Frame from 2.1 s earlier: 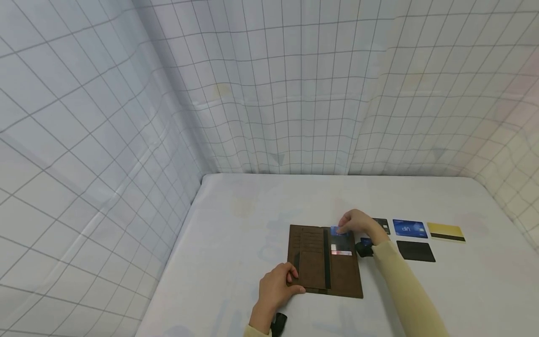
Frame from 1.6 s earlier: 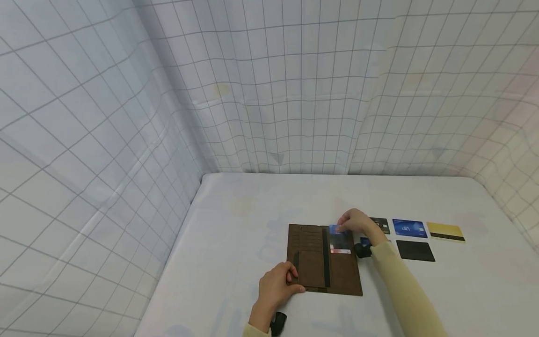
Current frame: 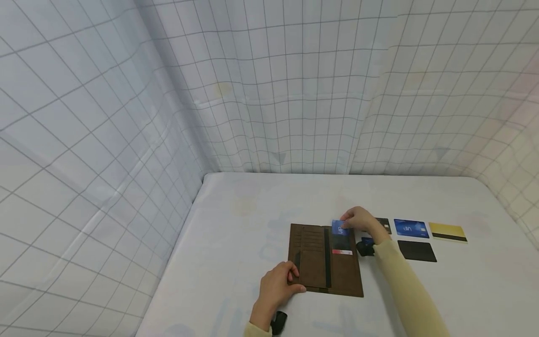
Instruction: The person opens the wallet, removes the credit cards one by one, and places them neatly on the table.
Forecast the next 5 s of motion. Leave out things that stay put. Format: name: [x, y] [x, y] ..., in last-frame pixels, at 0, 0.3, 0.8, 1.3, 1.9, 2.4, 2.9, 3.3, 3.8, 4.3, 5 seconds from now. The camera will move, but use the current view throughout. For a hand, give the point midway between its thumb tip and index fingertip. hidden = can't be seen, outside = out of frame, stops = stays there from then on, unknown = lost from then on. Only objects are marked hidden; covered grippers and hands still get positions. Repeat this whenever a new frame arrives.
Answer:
blue VIP card: [341, 229] [341, 229] [341, 228] [341, 227] [342, 226] [342, 225] [344, 222] [345, 223] [348, 222] [352, 221] [369, 216]
left hand: [293, 282] [298, 273] [311, 260] unknown
right hand: [333, 224] [333, 224] [332, 224] [333, 221] [336, 220] [339, 219] [342, 214] [344, 215] [350, 215] [355, 216] [373, 214]

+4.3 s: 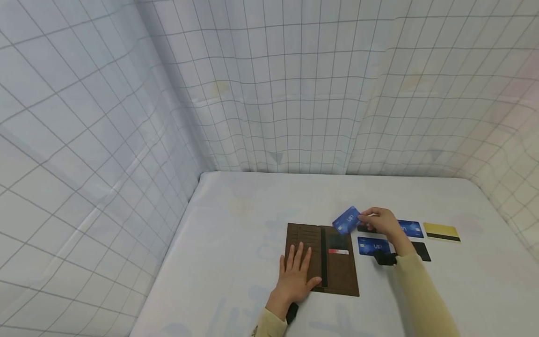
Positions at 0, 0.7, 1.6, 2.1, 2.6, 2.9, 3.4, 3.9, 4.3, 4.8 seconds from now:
blue VIP card: [348, 221] [364, 216] [421, 225] [443, 239] [447, 251] stops
right hand: [351, 216] [369, 214] [426, 228] [449, 244] [455, 255] [454, 259] [457, 259] stops

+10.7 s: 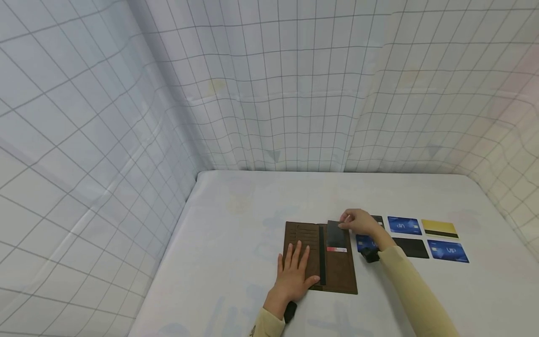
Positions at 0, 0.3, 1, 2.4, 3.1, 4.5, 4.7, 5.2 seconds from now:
plain black card: [338, 231] [338, 231] [338, 228] [342, 226] [346, 225] [369, 243] [373, 251] [377, 265]
right hand: [331, 224] [331, 224] [333, 220] [344, 219] [351, 221] [375, 245] [381, 255] [385, 271]

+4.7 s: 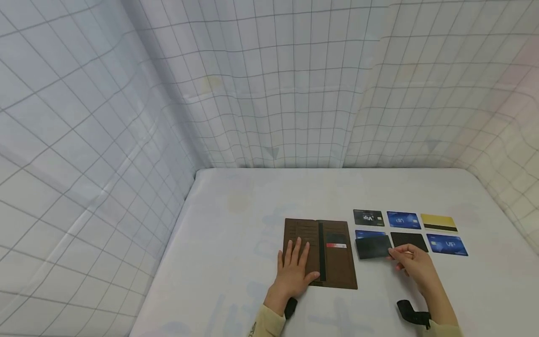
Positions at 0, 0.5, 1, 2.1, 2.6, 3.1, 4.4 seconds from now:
plain black card: [373, 247] [377, 260] [376, 264] stops
right hand: [380, 251] [385, 266] [386, 270] [356, 242] [336, 236] stops

